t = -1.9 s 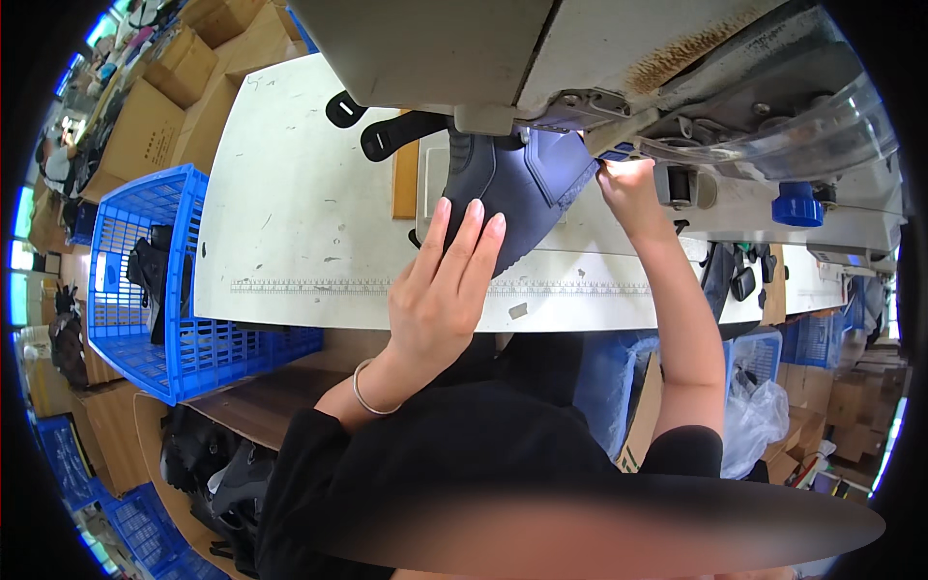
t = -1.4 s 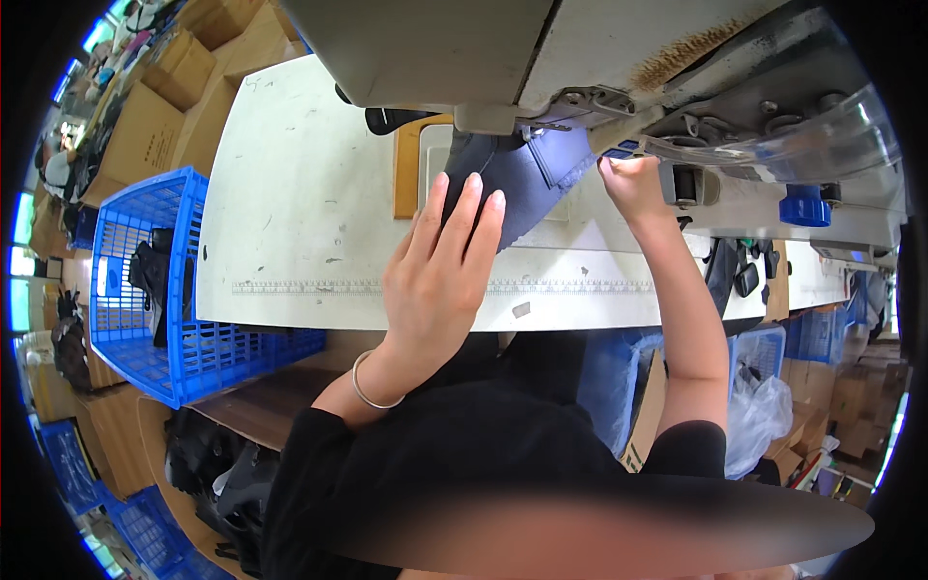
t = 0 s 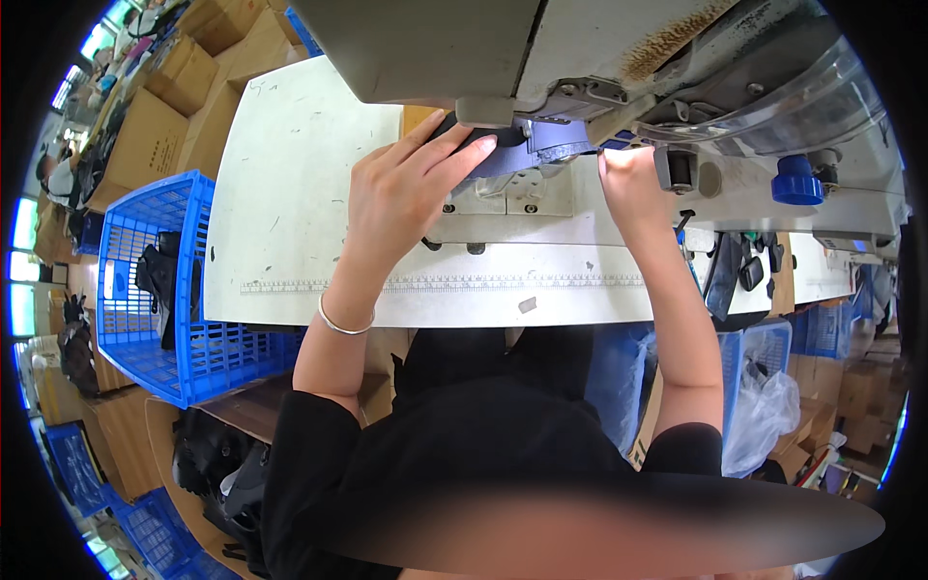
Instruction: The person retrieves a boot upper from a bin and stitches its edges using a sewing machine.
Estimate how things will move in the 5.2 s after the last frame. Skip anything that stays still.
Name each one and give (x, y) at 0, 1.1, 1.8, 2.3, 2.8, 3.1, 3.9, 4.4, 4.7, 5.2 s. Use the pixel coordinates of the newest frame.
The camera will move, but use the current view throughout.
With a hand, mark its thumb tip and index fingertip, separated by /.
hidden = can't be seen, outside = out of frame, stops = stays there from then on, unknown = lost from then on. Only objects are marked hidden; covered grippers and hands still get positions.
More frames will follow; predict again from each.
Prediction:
black boot upper with straps: (500, 148) (415, 158) (416, 209) (418, 200) (414, 190) (433, 168) (462, 164) (360, 250) (394, 308) (397, 339)
left hand: (435, 167)/(481, 139) (428, 250)/(430, 213) (345, 252)/(381, 205) (340, 245)/(376, 197) (328, 237)/(377, 176) (329, 202)/(378, 122) (338, 158)/(359, 101) (303, 375)/(301, 328) (360, 362)/(372, 334) (395, 263)/(392, 246)
right hand: (603, 153)/(607, 145) (469, 157)/(451, 157) (517, 237)/(497, 221) (510, 255)/(497, 248) (511, 306)/(507, 308) (518, 273)/(510, 282) (548, 186)/(527, 198) (428, 324)/(434, 284) (439, 260)/(456, 221) (439, 287)/(430, 257)

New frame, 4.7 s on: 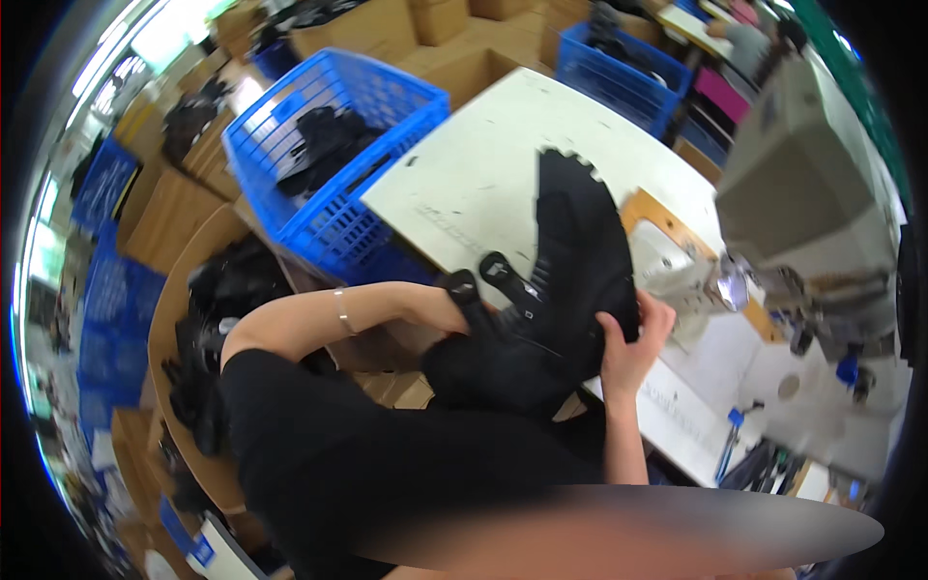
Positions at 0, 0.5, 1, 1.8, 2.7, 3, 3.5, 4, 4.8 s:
black boot upper with straps: (544, 319) (540, 340) (595, 323) (597, 277) (601, 281) (590, 280) (612, 261) (654, 229) (380, 129)
left hand: (479, 336)/(499, 325) (608, 288)/(602, 276) (697, 240)/(724, 229) (559, 305)/(590, 282) (560, 272)/(591, 262) (563, 280)/(589, 271) (572, 266)/(622, 239) (621, 213)/(643, 183) (329, 196)/(309, 163)
right hand: (605, 312)/(638, 295) (591, 330)/(596, 305) (669, 316)/(665, 314) (702, 298)/(693, 289) (688, 309)/(683, 298) (621, 371)/(629, 352) (668, 337)/(663, 331) (696, 332)/(699, 317) (741, 291)/(731, 267)

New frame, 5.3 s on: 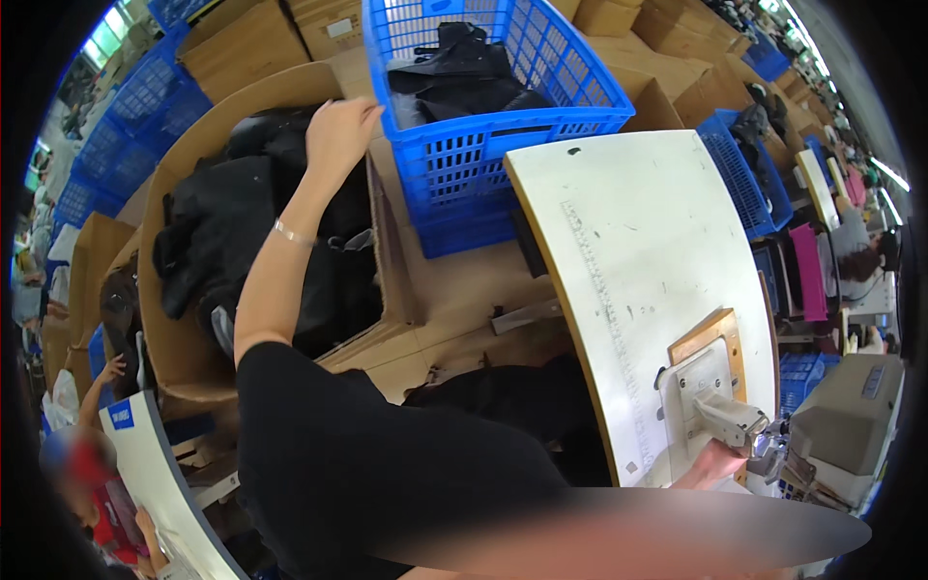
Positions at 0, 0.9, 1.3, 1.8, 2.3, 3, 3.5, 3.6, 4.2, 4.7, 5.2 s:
black boot upper with straps: (461, 75) (496, 73) (608, 21) (651, 266) (582, 215) (596, 295) (619, 373) (634, 372) (642, 396) (658, 397) (639, 413)
left hand: (381, 112)/(374, 107) (498, 28)/(509, 23) (617, 95)/(644, 94) (627, 378)/(643, 370) (589, 246)/(591, 222) (601, 301)/(609, 272) (605, 330)/(612, 299) (598, 333)/(608, 310) (554, 335)/(582, 326) (592, 287)/(621, 268) (617, 446)/(716, 354)
right hand: (754, 444)/(756, 421) (745, 456)/(748, 431) (735, 456)/(742, 440) (707, 367)/(705, 361) (632, 356)/(650, 335) (695, 322)/(688, 313) (675, 436)/(671, 422) (674, 451)/(667, 435) (653, 480)/(648, 463) (652, 493)/(648, 469) (588, 434)/(582, 420)

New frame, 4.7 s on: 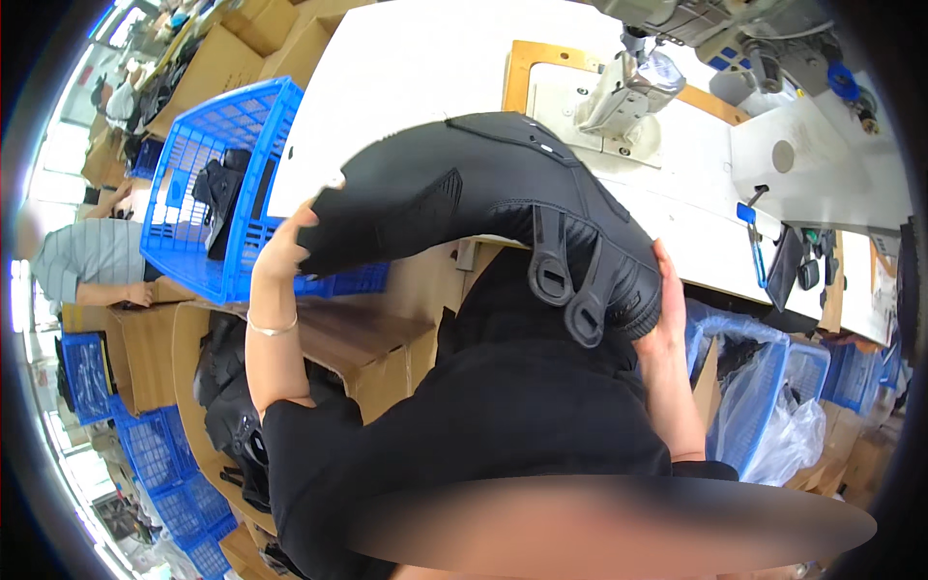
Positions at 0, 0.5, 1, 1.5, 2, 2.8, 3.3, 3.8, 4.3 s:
black boot upper with straps: (500, 188) (543, 205) (564, 246) (606, 265) (630, 258) (639, 332) (633, 345) (640, 329) (647, 321)
left hand: (327, 228)/(349, 178) (448, 295)/(402, 129) (586, 230)/(553, 159) (635, 250)/(609, 199) (632, 278)/(594, 227) (644, 353)/(613, 337) (624, 352)/(599, 333) (628, 346)/(602, 322) (631, 365)/(604, 346)
right hand: (656, 239)/(622, 228) (535, 271)/(508, 272) (508, 305)/(487, 316) (696, 366)/(690, 340) (723, 234)/(731, 227) (599, 301)/(594, 296) (614, 305)/(624, 301) (605, 288)/(590, 273) (660, 277)/(655, 258)

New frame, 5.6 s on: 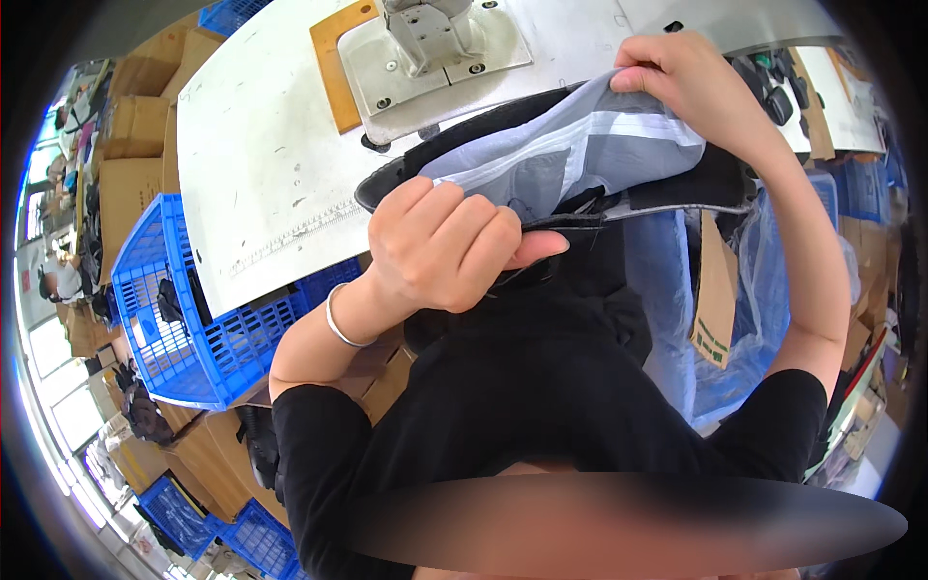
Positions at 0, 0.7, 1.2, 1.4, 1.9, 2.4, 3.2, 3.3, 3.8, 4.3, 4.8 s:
black boot upper with straps: (551, 210) (500, 181) (474, 193) (475, 198) (486, 193) (432, 159) (416, 166) (416, 165) (419, 175) (420, 172) (434, 172)
left hand: (553, 238)/(482, 240) (491, 113)/(447, 124) (478, 85)/(484, 104) (492, 113)/(491, 128) (487, 108)/(461, 108) (386, 12)/(376, 12) outside/(390, 12) (384, 4)/(393, 30) (390, 0)/(346, 41) outside outside
right hand: (621, 83)/(633, 79) (572, 39)/(556, 12) (511, 59)/(518, 52) (513, 70)/(517, 68) (541, 64)/(557, 63) outside outside outside outside outside outside

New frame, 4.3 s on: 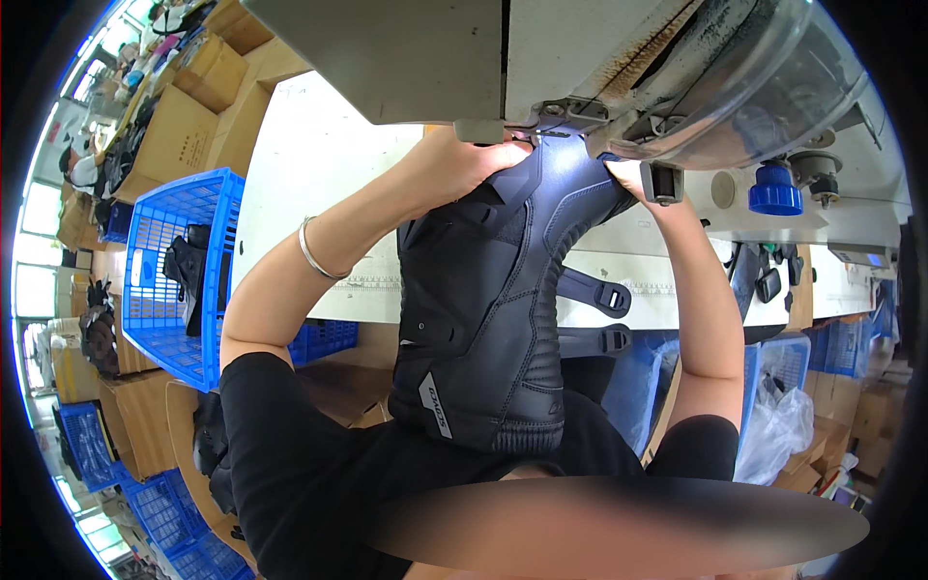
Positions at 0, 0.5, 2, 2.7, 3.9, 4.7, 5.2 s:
black boot upper with straps: (486, 287) (494, 290) (508, 282) (509, 277) (507, 271) (551, 262) (549, 261)
left hand: (525, 151)/(525, 143) (526, 152)/(525, 146) (519, 183)/(535, 175) (515, 180)/(534, 139) (504, 143)/(523, 108) (514, 151)/(528, 149) (518, 156)/(529, 138)
right hand: (589, 154)/(601, 149) (598, 149)/(600, 148) (570, 403)/(551, 372) (562, 393)/(546, 365) (572, 370)/(550, 329) (671, 331)/(643, 295) (627, 342)/(610, 313)

